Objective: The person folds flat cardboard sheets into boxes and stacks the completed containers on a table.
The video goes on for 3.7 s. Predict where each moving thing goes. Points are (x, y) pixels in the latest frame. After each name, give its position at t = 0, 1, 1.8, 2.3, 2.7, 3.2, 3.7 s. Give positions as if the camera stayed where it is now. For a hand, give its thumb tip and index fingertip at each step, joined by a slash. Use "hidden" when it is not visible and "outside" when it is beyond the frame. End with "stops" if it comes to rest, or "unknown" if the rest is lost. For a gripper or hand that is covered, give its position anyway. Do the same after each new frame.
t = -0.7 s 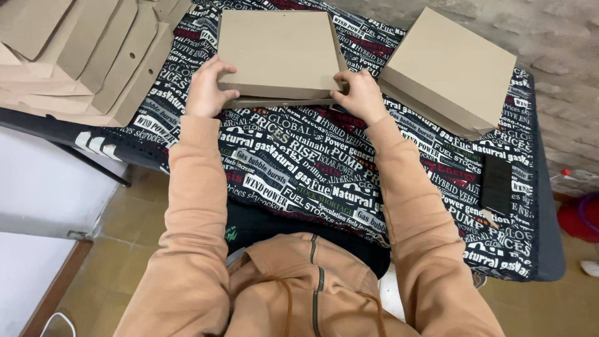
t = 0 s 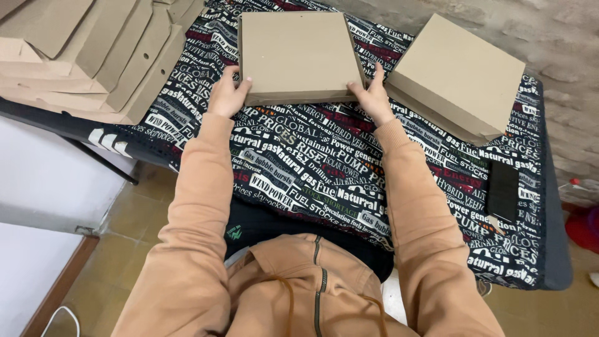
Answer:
brown cardboard pizza box: (299, 56) (579, 28) (469, 70) (451, 62) (391, 22) outside outside
short stack of cardboard pizza boxes: (457, 79) (457, 79) (457, 79) (434, 111) (377, 88) (284, 42) (252, 23)
left hand: (253, 82)/(241, 67) (278, 105)/(283, 101) (404, 111)/(393, 70) (406, 56)/(396, 50) (323, 24)/(322, 23) (229, 15)/(209, 28) (270, 9)/(240, 22)
right hand: (349, 81)/(376, 63) (548, 64)/outside (510, 108)/(530, 111) (501, 93)/(500, 104) (451, 70)/(446, 60) (374, 23)/(368, 20) (352, 137)/(356, 117)

